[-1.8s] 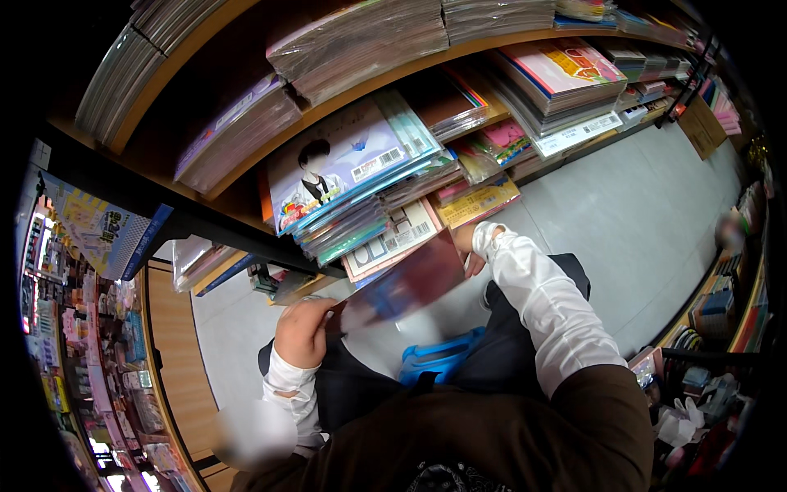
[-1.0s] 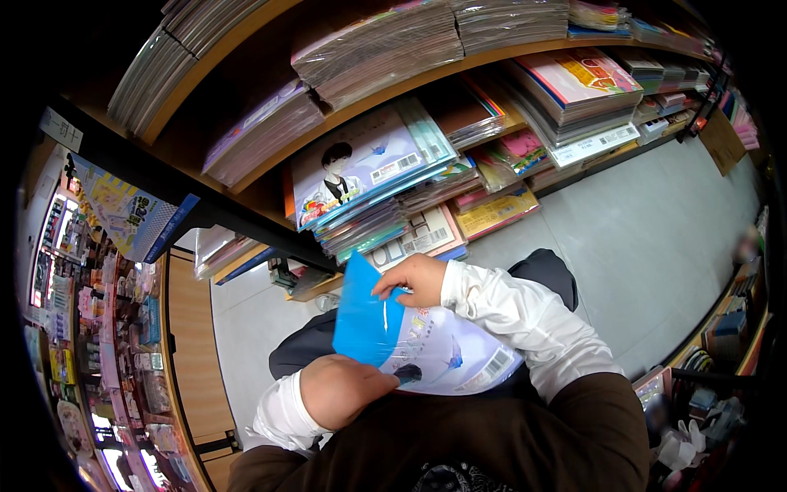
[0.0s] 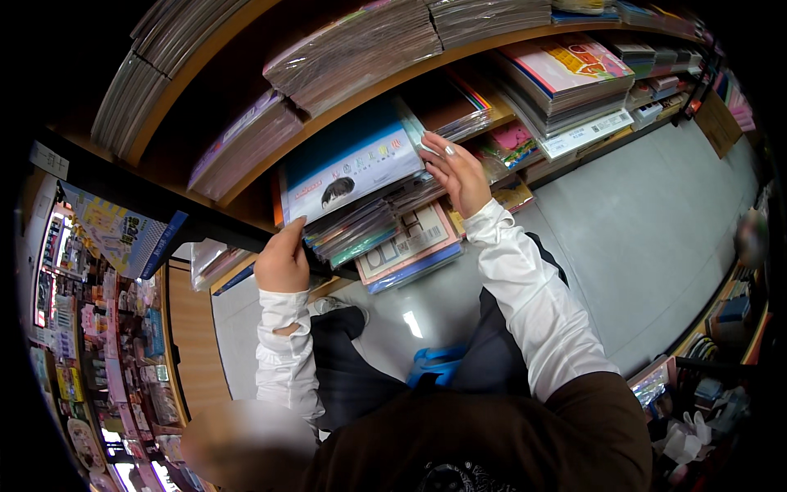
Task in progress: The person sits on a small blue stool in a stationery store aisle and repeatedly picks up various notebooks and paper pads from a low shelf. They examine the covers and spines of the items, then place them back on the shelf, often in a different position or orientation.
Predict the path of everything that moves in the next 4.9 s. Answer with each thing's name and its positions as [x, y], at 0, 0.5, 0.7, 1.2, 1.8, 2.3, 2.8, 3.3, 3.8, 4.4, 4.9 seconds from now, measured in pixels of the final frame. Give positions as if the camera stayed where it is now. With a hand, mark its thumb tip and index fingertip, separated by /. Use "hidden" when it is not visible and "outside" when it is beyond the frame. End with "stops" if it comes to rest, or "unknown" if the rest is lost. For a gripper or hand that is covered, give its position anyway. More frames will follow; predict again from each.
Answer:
cream 8K bordered drawing paper pack: [403, 239] [403, 239] [403, 239] [403, 239] [413, 236] [411, 243] [394, 277] [315, 375] [312, 372] [345, 171] [346, 163]
left hand: [299, 239]/[303, 220] [327, 221]/[324, 202] [327, 222]/[324, 202] [402, 284]/[405, 265] [400, 273]/[388, 247] [402, 293]/[403, 277] [329, 332]/[341, 315] [218, 409]/[213, 399] [313, 475]/[318, 482] [298, 250]/[305, 234] [365, 248]/[368, 240]
right hand: [445, 153]/[431, 137] [416, 180]/[414, 159] [417, 176]/[415, 160] [417, 172]/[413, 163] [415, 173]/[414, 163] [448, 162]/[440, 153] [460, 242]/[469, 239] [401, 309]/[391, 307] [372, 268]/[350, 252] [440, 160]/[409, 153] [412, 185]/[412, 156]

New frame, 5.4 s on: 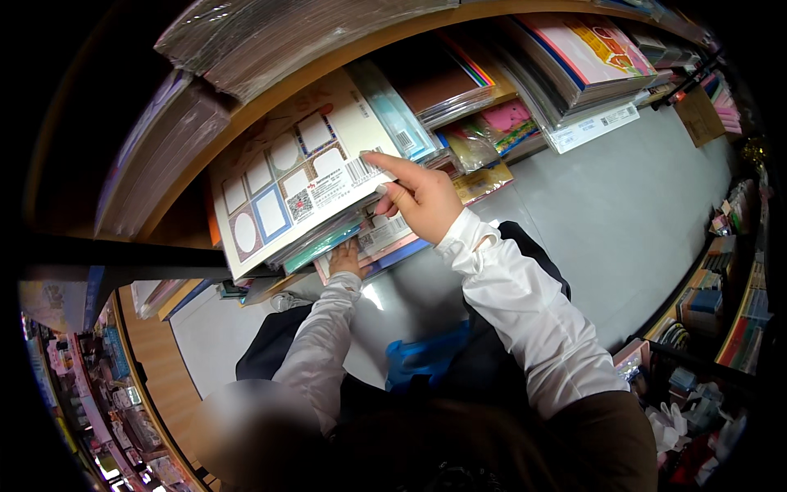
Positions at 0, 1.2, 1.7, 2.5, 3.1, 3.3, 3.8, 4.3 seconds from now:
cream 8K bordered drawing paper pack: [375, 239] [348, 310] outside [287, 454] [284, 199] [292, 176] stops
DIY craft paper pack with crocodile cover: hidden [377, 274] [377, 274] [377, 274] [377, 274] [377, 274] [377, 274] [374, 244]
left hand: [367, 269]/[353, 240] [274, 375]/[282, 356] outside outside [241, 290]/[243, 273] [260, 259]/[259, 238] [349, 289]/[353, 276] [368, 270]/[352, 235]
right hand: [389, 190]/[368, 162] [429, 239]/[435, 241] [367, 347]/[364, 352] [388, 229]/[342, 202] [389, 200]/[363, 207] [385, 201]/[365, 205] [376, 194]/[365, 196] [362, 200]/[360, 200]

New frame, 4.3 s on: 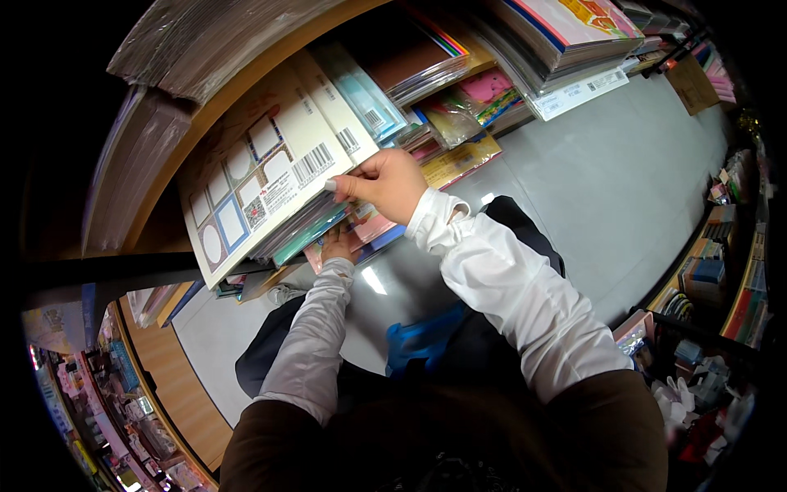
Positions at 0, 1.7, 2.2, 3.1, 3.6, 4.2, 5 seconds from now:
DIY craft paper pack with crocodile cover: [363, 229] [227, 414] [226, 471] [253, 156] [251, 162] stops
pink-bordered card paper pack: hidden [344, 247] [344, 247] [344, 247] [344, 247] [336, 241] [362, 234]
left hand: [359, 255]/[341, 221] [150, 464]/[140, 461] unknown
right hand: [336, 186]/[336, 186] [373, 329]/[357, 318] [342, 333]/[297, 258] [351, 211]/[355, 150] [356, 189]/[343, 138] [364, 177]/[348, 135] [402, 175]/[395, 118]

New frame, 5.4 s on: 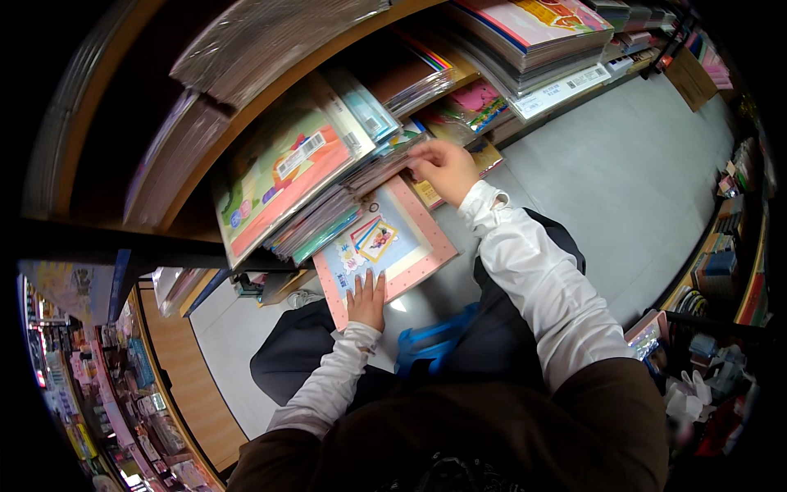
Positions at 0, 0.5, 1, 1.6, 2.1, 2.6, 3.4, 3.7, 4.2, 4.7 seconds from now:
pink-bordered card paper pack: [375, 244] [358, 292] [368, 334] [453, 453] outside [297, 314] [278, 150] [287, 137] [291, 146] [301, 137]
left hand: [373, 304]/[378, 275] [339, 353]/[350, 326] [306, 398]/[314, 373] [326, 489]/[360, 485] outside [318, 430]/[328, 427] [282, 240]/[284, 215] [292, 229]/[285, 197] [343, 269]/[350, 254] [376, 276]/[360, 241]
right hand: [417, 167]/[412, 155] [424, 229]/[415, 239] [406, 256]/[390, 270] [571, 316]/[543, 308] [684, 356]/[657, 284] [424, 198]/[390, 182] [404, 157]/[399, 139] [394, 154]/[418, 117] [399, 138]/[403, 114] [397, 142]/[403, 118]

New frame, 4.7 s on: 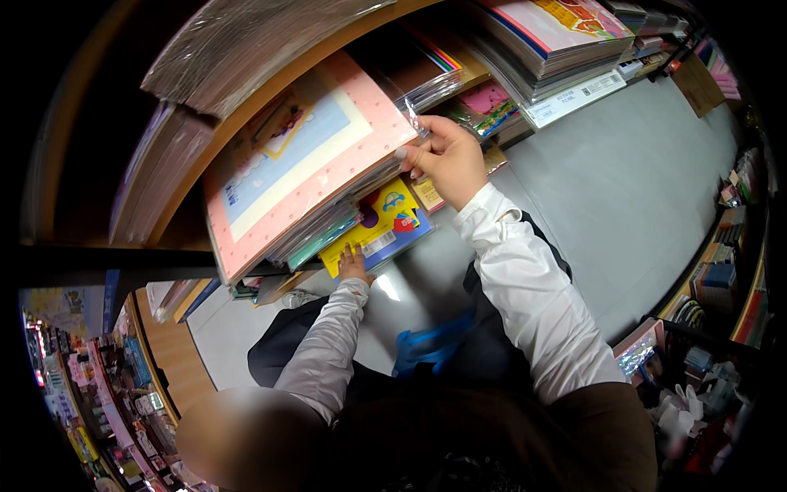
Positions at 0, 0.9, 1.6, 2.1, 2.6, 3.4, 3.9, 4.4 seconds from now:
yellow and blue A3 board pack: [375, 229] [380, 234] [382, 237] [377, 244] [369, 311] [136, 364] [178, 338] [293, 288]
left hand: [374, 278]/[358, 242] [371, 272]/[379, 253] [371, 273]/[376, 253] [370, 312]/[372, 283] [315, 370]/[306, 352] unknown
right hand: [403, 151]/[409, 123] [401, 158]/[409, 123] [404, 158]/[412, 125] [409, 168]/[421, 120] [470, 214]/[476, 206] [413, 295]/[372, 295] [426, 249]/[386, 244] [465, 179]/[409, 187]

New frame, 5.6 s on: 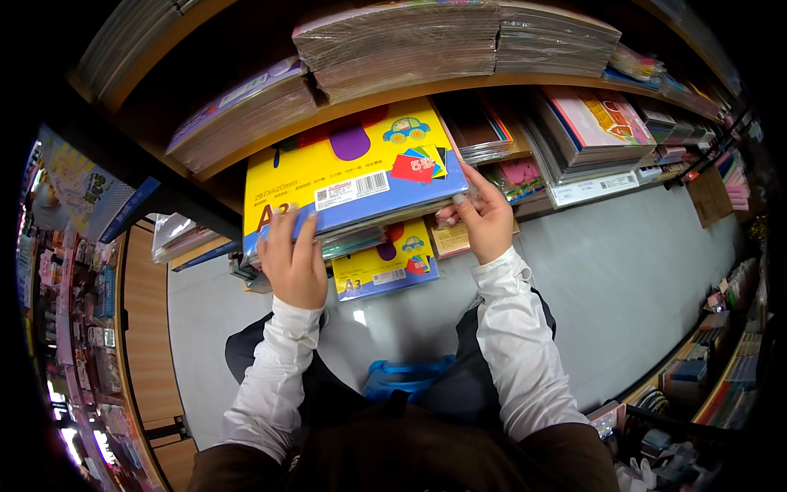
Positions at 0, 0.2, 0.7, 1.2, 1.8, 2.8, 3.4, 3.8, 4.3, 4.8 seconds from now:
yellow and blue A3 board pack: [384, 256] [384, 256] [398, 275] [390, 278] [377, 282] [435, 354] [586, 464] [441, 454] [325, 277] [337, 232]
left hand: [312, 246]/[312, 221] [377, 303]/[387, 286] [371, 311]/[372, 272] [376, 290]/[379, 269] [367, 335]/[375, 316] [327, 401]/[324, 371] [367, 433]/[401, 395] [269, 471]/[263, 425] [246, 394]/[228, 354] [270, 362]/[245, 322]
right hand: [458, 197]/[463, 166] [458, 200]/[465, 166] [453, 212]/[461, 178] [449, 220]/[457, 181] [493, 223]/[498, 201] [537, 353]/[520, 342] outside/[685, 454] outside/[640, 443] [543, 363]/[516, 305] [498, 312]/[518, 267]

